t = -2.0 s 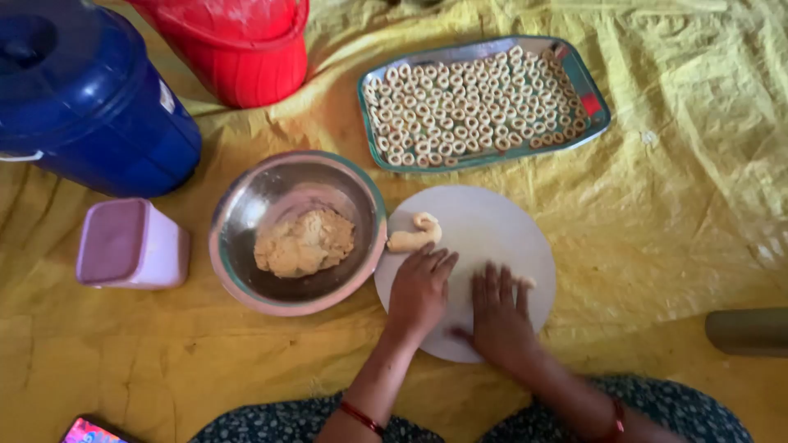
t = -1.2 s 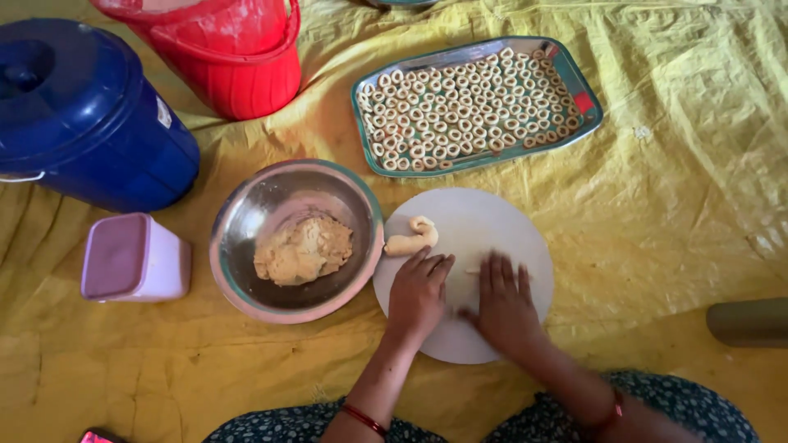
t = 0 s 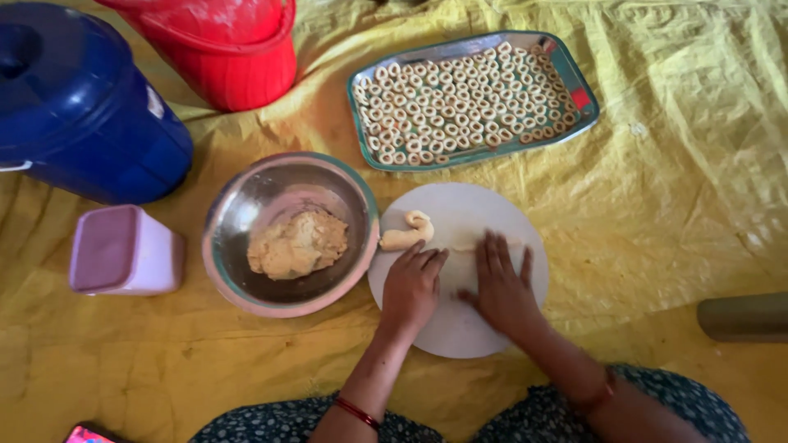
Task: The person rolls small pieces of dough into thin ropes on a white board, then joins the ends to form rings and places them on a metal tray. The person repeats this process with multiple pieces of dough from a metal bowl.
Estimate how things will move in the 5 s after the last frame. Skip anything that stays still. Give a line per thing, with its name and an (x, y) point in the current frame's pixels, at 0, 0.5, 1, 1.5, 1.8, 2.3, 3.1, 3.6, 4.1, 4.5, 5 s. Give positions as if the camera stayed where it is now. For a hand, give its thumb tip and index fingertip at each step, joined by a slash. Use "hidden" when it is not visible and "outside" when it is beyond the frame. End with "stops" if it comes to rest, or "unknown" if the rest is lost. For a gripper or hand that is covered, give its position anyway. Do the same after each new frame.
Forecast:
thin dough rope: (483, 247) (481, 232) (483, 231) (482, 234) (481, 243) (477, 253) (474, 251) (481, 255) (482, 257) (480, 263) (484, 250)
right hand: (460, 294)/(484, 241) (452, 269)/(474, 217) (456, 270)/(475, 217) (470, 269)/(496, 215) (470, 288)/(496, 236) (458, 298)/(489, 248) (456, 293)/(485, 242) (446, 298)/(466, 244) (441, 302)/(455, 245) (438, 318)/(463, 264) (464, 303)/(500, 252)

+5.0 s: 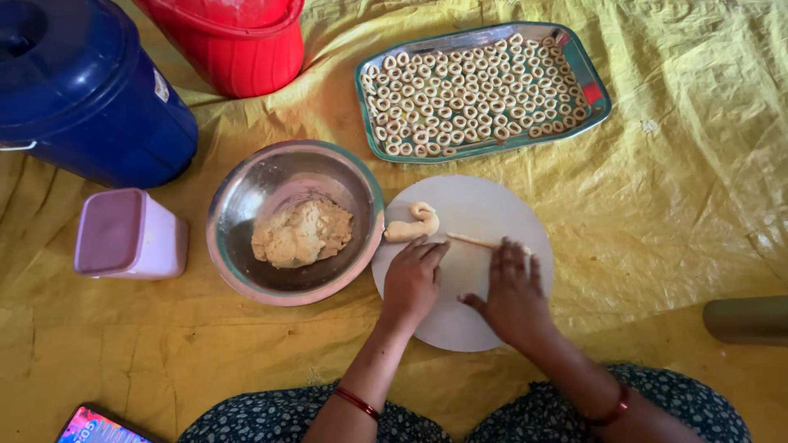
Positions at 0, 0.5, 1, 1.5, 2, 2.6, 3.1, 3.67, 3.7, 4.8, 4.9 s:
thin dough rope: (489, 245) (488, 239) (486, 237) (488, 241) (488, 242) (491, 225) (499, 231) (496, 253) (497, 252) (491, 241) (482, 240)
right hand: (467, 297)/(505, 248) (467, 287)/(498, 236) (469, 286)/(492, 233) (477, 289)/(517, 241) (475, 288)/(513, 238) (483, 257)/(527, 214) (489, 272)/(535, 230) (486, 308)/(540, 259) (486, 306)/(539, 257) (487, 251)/(504, 194) (486, 247)/(502, 190)

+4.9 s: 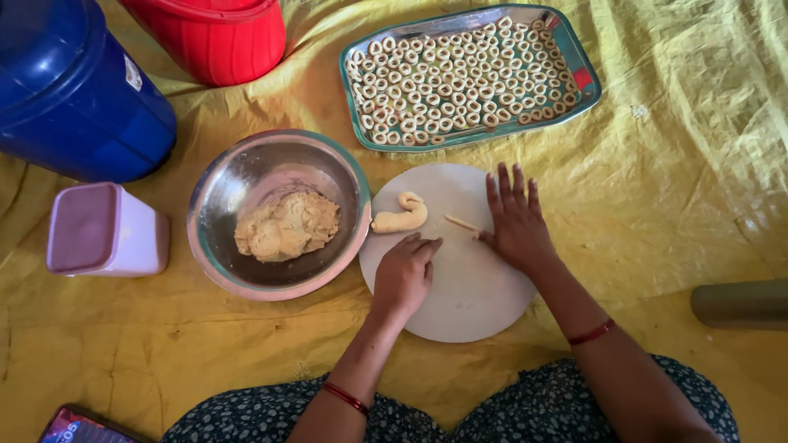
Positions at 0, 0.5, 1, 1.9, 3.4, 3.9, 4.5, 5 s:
thin dough rope: (473, 229) (492, 247) (465, 250) (452, 247) (445, 256) (441, 261) (447, 258) (445, 267)
left hand: (426, 259)/(439, 240) (426, 259)/(439, 239) (426, 256)/(439, 237) (427, 256)/(439, 238) (417, 261)/(423, 242) (407, 265)/(402, 236) (461, 289)/(422, 240) (429, 304)/(423, 260)
right hand: (479, 236)/(493, 178) (517, 214)/(545, 168) (477, 253)/(494, 197) (464, 248)/(485, 209) (503, 237)/(500, 223) (477, 247)/(475, 236) (492, 254)/(493, 241) (478, 296)/(462, 255)

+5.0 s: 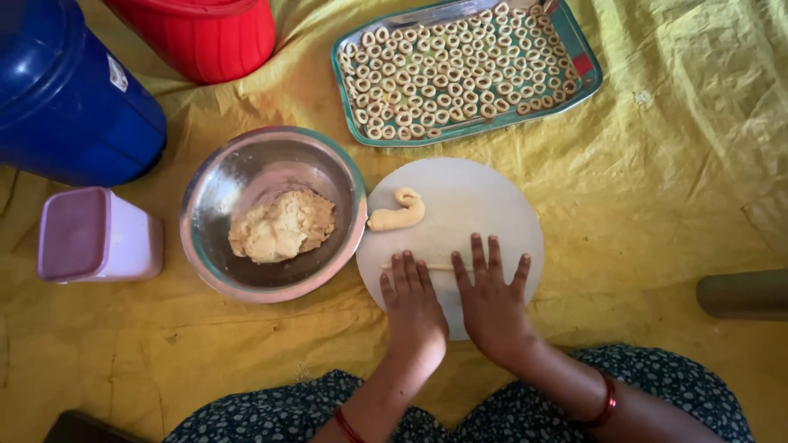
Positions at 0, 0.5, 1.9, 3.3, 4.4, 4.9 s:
thin dough rope: (438, 267) (435, 266) (429, 261) (436, 262) (432, 258) (436, 248)
left hand: (425, 305)/(417, 259) (415, 301)/(417, 255) (390, 280)/(406, 238) (401, 254)/(408, 224) (432, 258)/(432, 251) (440, 253)/(438, 244)
right hand: (474, 295)/(457, 253) (462, 289)/(450, 252) (436, 287)/(456, 226) (459, 264)/(469, 214) (471, 264)/(468, 251) (462, 252)/(454, 241)

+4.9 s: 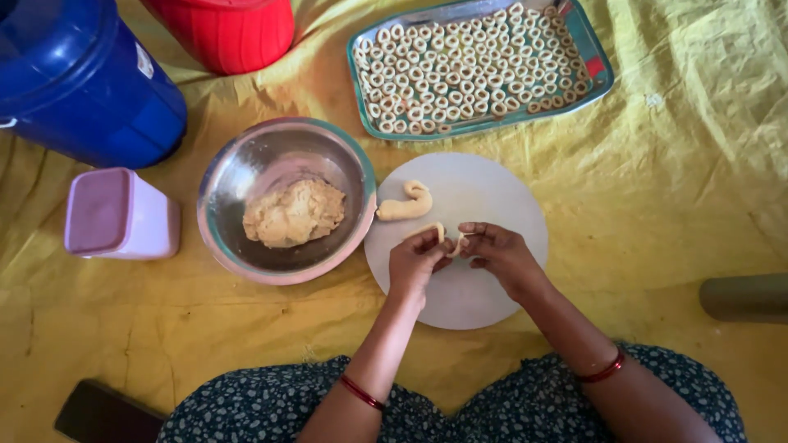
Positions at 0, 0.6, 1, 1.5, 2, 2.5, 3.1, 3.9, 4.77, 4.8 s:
small dough ring: hidden (452, 259) (452, 268) (452, 269) (453, 270) (454, 266) (457, 273) (454, 274) (442, 247) (442, 247)
left hand: (446, 242)/(445, 233) (445, 242)/(452, 244) (448, 254)/(449, 252) (448, 258)/(430, 244) (453, 259)/(432, 243) (447, 248)/(438, 241) (458, 261)/(446, 245) (457, 264)/(448, 244) (449, 249)/(437, 230) (449, 249)/(438, 231)
right hand: (468, 241)/(461, 231) (461, 259)/(459, 231) (461, 259)/(462, 234) (455, 251)/(452, 239) (459, 236)/(461, 221) (461, 255)/(453, 236) (461, 259)/(448, 245) (461, 229)/(458, 214) (468, 241)/(463, 226) (470, 240)/(464, 225)

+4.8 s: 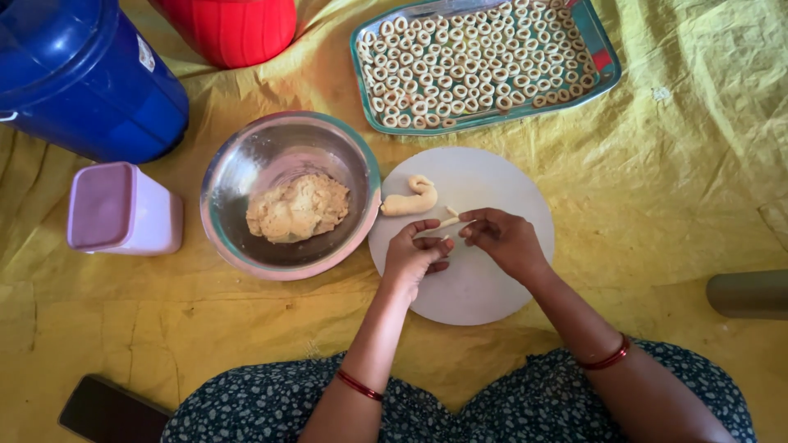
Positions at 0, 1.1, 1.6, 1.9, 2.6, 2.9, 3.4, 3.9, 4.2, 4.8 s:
small dough ring: (443, 241) (452, 254) (454, 247) (452, 242) (487, 118) (480, 119) (476, 123) (484, 118) hidden hidden
left hand: (450, 243)/(439, 225) (457, 246)/(447, 228) (451, 240)/(450, 230) (448, 237)/(452, 234) (437, 233)/(441, 217) (436, 230)/(440, 215) (438, 230)/(442, 216) (434, 233)/(441, 216) (432, 227)/(438, 215) (454, 253)/(464, 247)
right hand: (471, 234)/(465, 219) (477, 225)/(473, 213) (465, 244)/(459, 234) (462, 244)/(458, 236) (493, 124)/(499, 114) (473, 114)/(480, 109) (472, 116)/(480, 117) (481, 104)/(487, 106) (506, 184)/(507, 180) (471, 232)/(473, 203)

